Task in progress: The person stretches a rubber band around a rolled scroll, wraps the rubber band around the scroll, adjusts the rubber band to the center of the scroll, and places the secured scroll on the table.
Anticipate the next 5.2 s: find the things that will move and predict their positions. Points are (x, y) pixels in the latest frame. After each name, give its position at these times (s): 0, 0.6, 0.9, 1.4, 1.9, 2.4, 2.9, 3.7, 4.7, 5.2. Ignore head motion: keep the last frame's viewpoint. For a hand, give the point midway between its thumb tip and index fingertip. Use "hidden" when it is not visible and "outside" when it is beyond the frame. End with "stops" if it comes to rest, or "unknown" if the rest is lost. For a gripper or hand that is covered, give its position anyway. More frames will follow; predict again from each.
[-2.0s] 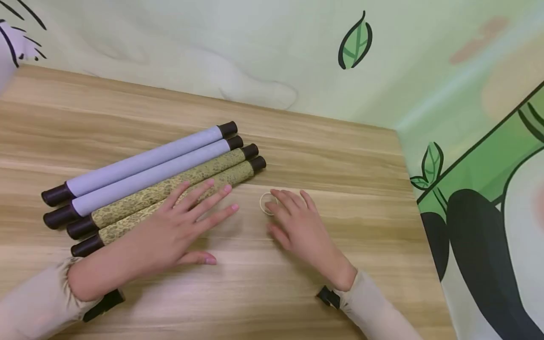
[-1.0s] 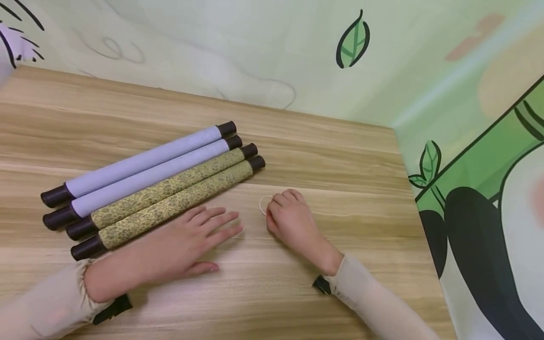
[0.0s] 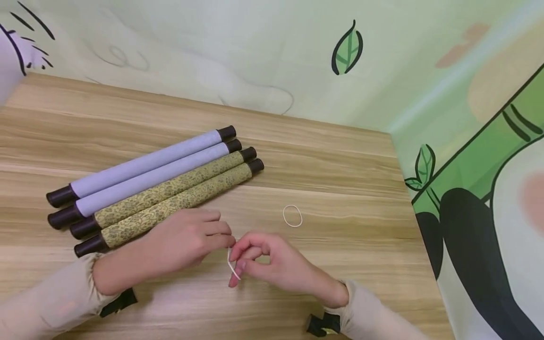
green patterned scroll: (171, 201) (171, 201) (171, 201) (171, 201) (171, 201) (171, 200) (173, 207) (170, 215) (177, 226) (190, 236)
white rubber band: (233, 263) (242, 257) (246, 257) (240, 251) (251, 242) (253, 238) (252, 236) (274, 212) (287, 215) (287, 237)
left hand: (223, 233) (231, 285) (241, 289) (232, 259) (212, 205) (198, 189) (196, 203) (198, 211) (212, 223) (218, 223)
right hand: (234, 259) (235, 231) (227, 233) (233, 254) (242, 240) (243, 237) (243, 235) (258, 210) (261, 206) (269, 204)

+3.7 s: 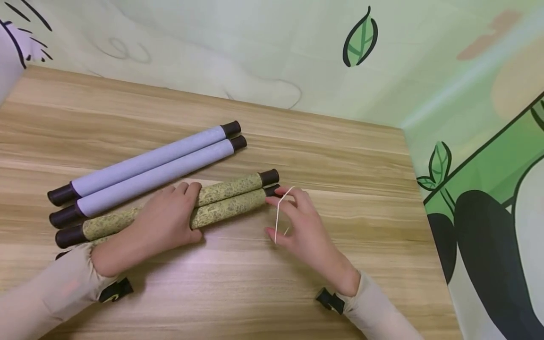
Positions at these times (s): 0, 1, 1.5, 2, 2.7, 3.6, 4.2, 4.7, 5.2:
green patterned scroll: (173, 215) (179, 228) (192, 239) (177, 215) (178, 216) (177, 217) (175, 219) (179, 223) (170, 218)
white rubber band: (280, 213) (292, 217) (293, 240) (277, 207) (277, 198) (283, 197) (281, 196) (275, 204) (269, 209)
left hand: (202, 210) (215, 224) (221, 225) (200, 211) (201, 209) (199, 209) (199, 211) (202, 214) (195, 211)
right hand: (263, 211) (266, 208) (274, 205) (276, 215) (266, 219) (298, 218) (303, 217) (284, 233) (270, 224)

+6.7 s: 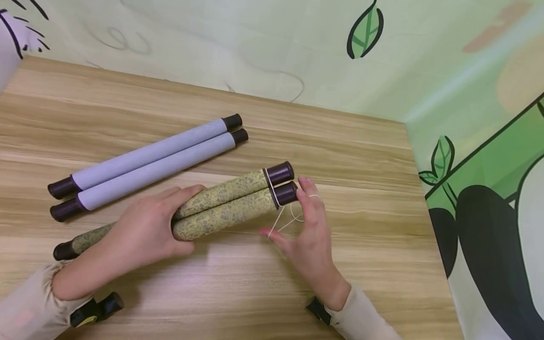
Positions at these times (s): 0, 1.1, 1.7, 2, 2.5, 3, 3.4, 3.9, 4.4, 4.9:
green patterned scroll: (178, 217) (168, 233) (166, 229) (167, 232) (164, 229) (166, 228) (162, 229) (158, 229) (165, 238) (158, 239)
white rubber band: (278, 204) (278, 232) (275, 238) (278, 230) (276, 233) (278, 235) (275, 237) (275, 246) (276, 260) (267, 250)
left hand: (201, 211) (202, 229) (205, 226) (208, 227) (209, 227) (210, 227) (210, 229) (207, 229) (211, 238) (206, 230)
right hand: (276, 209) (272, 226) (266, 223) (270, 218) (269, 220) (275, 221) (273, 229) (278, 225) (271, 225) (261, 224)

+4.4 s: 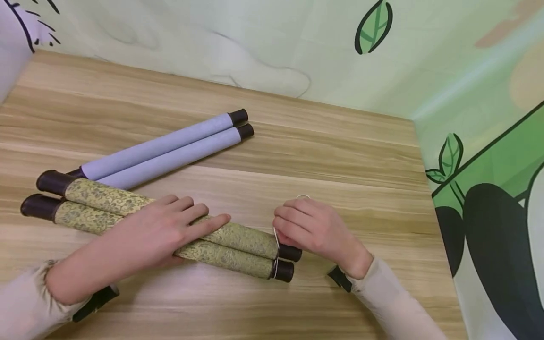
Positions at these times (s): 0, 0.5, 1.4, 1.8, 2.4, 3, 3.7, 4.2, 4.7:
green patterned scroll: (167, 229) (161, 228) (167, 225) (167, 229) (172, 226) (196, 222) (196, 221) (195, 223) (201, 225)
white rubber band: (276, 253) (268, 242) (281, 245) (277, 239) (281, 241) (287, 240) (295, 240) (286, 227) (279, 227)
left hand: (213, 230) (208, 221) (214, 225) (213, 219) (219, 224) (190, 213) (195, 216) (188, 214) (193, 218)
right hand: (272, 219) (262, 217) (281, 189) (265, 191) (261, 225) (273, 223) (274, 221) (278, 220) (269, 224)

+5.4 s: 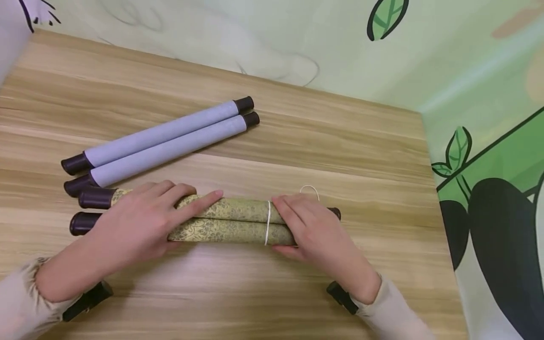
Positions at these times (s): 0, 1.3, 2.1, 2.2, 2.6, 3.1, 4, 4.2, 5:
green patterned scroll: (209, 218) (235, 219) (233, 216) (233, 215) (232, 217) (233, 224) (214, 210) stops
white rubber band: (268, 223) (258, 228) (257, 216) (257, 216) (254, 219) (250, 225) (231, 211) stops
left hand: (207, 213) (225, 209) (202, 198) (203, 194) (201, 196) (209, 218) (195, 209) (195, 208) (205, 204)
right hand: (269, 219) (249, 216) (273, 207) (273, 207) (270, 210) (260, 221) (245, 210) (244, 209) (285, 182)

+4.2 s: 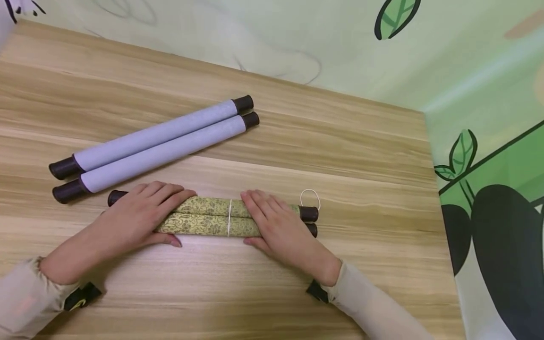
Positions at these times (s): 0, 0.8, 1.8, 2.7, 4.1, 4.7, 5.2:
white rubber band: (310, 199) (310, 199) (313, 189) (308, 192) (257, 234) (247, 258) (255, 245)
left hand: (192, 213) (202, 210) (214, 227) (214, 227) (255, 270) (233, 249) (244, 259)
right hand: (243, 214) (286, 186) (313, 180) (302, 181) (239, 206) (235, 261) (237, 240)

